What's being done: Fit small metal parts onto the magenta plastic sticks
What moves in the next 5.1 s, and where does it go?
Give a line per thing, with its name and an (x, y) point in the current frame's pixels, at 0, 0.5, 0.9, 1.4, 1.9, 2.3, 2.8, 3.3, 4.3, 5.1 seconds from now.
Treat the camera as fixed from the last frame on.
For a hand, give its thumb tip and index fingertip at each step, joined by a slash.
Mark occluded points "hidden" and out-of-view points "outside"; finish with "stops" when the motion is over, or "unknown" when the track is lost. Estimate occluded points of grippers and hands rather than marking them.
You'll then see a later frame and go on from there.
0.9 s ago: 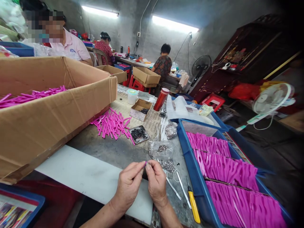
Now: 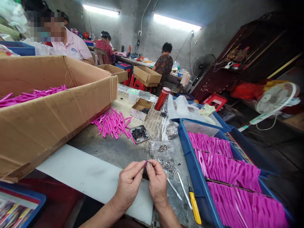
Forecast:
right hand: (148, 164)/(146, 164) (149, 165)/(148, 166) (151, 164)/(147, 171) (150, 164)/(148, 168) (149, 164)/(147, 168) (148, 165)/(147, 166) (149, 165)/(147, 167) (148, 164)/(147, 168) (150, 165)/(147, 165) (148, 165)/(146, 168)

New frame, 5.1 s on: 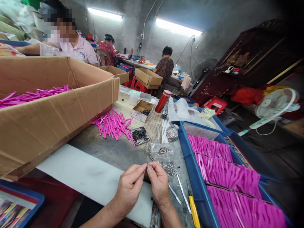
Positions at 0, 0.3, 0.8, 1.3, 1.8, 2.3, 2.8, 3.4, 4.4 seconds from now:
magenta plastic stick: (147, 165) (147, 165) (147, 166) (147, 166) (147, 165) (146, 164) (139, 162) stops
left hand: (144, 174)/(151, 165) (144, 174)/(151, 165) (144, 174)/(151, 165) (144, 174)/(151, 166) (144, 175)/(151, 166) (143, 173)/(150, 165) (139, 167)/(144, 161) stops
right hand: (148, 166)/(146, 170) (152, 165)/(147, 170) (150, 166)/(147, 170) (149, 166)/(146, 172) (149, 166)/(146, 172) (148, 165)/(146, 172) (165, 150)/(162, 151) (161, 152)/(159, 154) (153, 171)/(150, 175)

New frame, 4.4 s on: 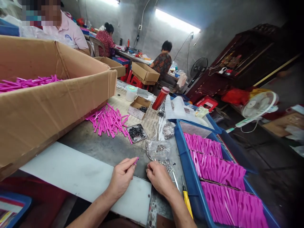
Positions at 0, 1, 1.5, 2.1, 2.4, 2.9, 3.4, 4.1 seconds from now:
magenta plastic stick: (136, 161) (136, 161) (137, 164) (144, 168) stops
left hand: (136, 165)/(140, 159) (135, 165)/(140, 158) (136, 168)/(142, 161) (142, 174)/(149, 167) stops

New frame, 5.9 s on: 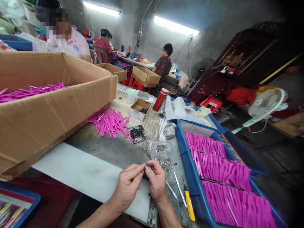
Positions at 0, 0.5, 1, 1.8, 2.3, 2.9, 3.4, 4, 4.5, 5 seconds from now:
thin metal hand tool: (171, 189) (171, 189) (171, 189) (171, 189) (171, 189) (171, 189) (171, 189) (159, 176) (158, 172) (149, 177)
left hand: (143, 174)/(149, 166) (143, 174)/(149, 167) (143, 174)/(149, 167) (143, 173)/(149, 166) (144, 174)/(150, 167) (143, 174)/(149, 166) (140, 170)/(144, 163) (140, 170)/(142, 170) stops
right hand: (148, 166)/(146, 169) (149, 165)/(146, 170) (147, 166)/(146, 170) (147, 166)/(145, 170) (148, 166)/(146, 171) (149, 167)/(147, 170) (170, 183)/(168, 186) (166, 181)/(166, 186) (161, 177)/(160, 183) (152, 187)/(149, 181)

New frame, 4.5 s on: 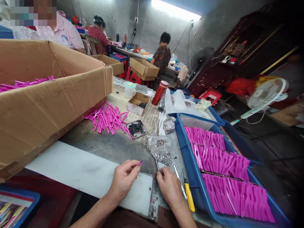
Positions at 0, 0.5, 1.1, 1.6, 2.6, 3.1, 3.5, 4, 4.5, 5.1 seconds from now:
thin metal hand tool: (158, 167) (150, 174) (147, 175) stops
left hand: (140, 168)/(142, 167) (140, 167)/(142, 169) (140, 168)/(143, 169) (140, 167)/(143, 172) stops
right hand: (161, 172)/(160, 177) (153, 183)/(149, 177) (152, 183)/(146, 179) (153, 183)/(146, 181) stops

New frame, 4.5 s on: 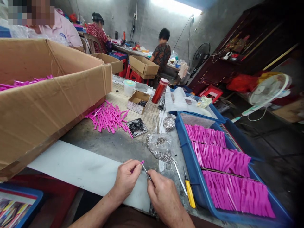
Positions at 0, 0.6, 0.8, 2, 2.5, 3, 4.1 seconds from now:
magenta plastic stick: (142, 162) (142, 162) (142, 162) (147, 165) (148, 165) (149, 164) (147, 161)
thin metal hand tool: (147, 174) (147, 173) (153, 172) (175, 187) stops
left hand: (140, 165)/(142, 172) (140, 164)/(142, 171) (140, 164)/(142, 169) (145, 171)/(149, 165) (146, 172)/(152, 165) (147, 172)/(152, 165) (145, 170)/(152, 163)
right hand: (153, 180)/(146, 178) (153, 181)/(146, 179) (159, 179)/(152, 177) (150, 167)/(147, 167) (151, 166)/(148, 169) stops

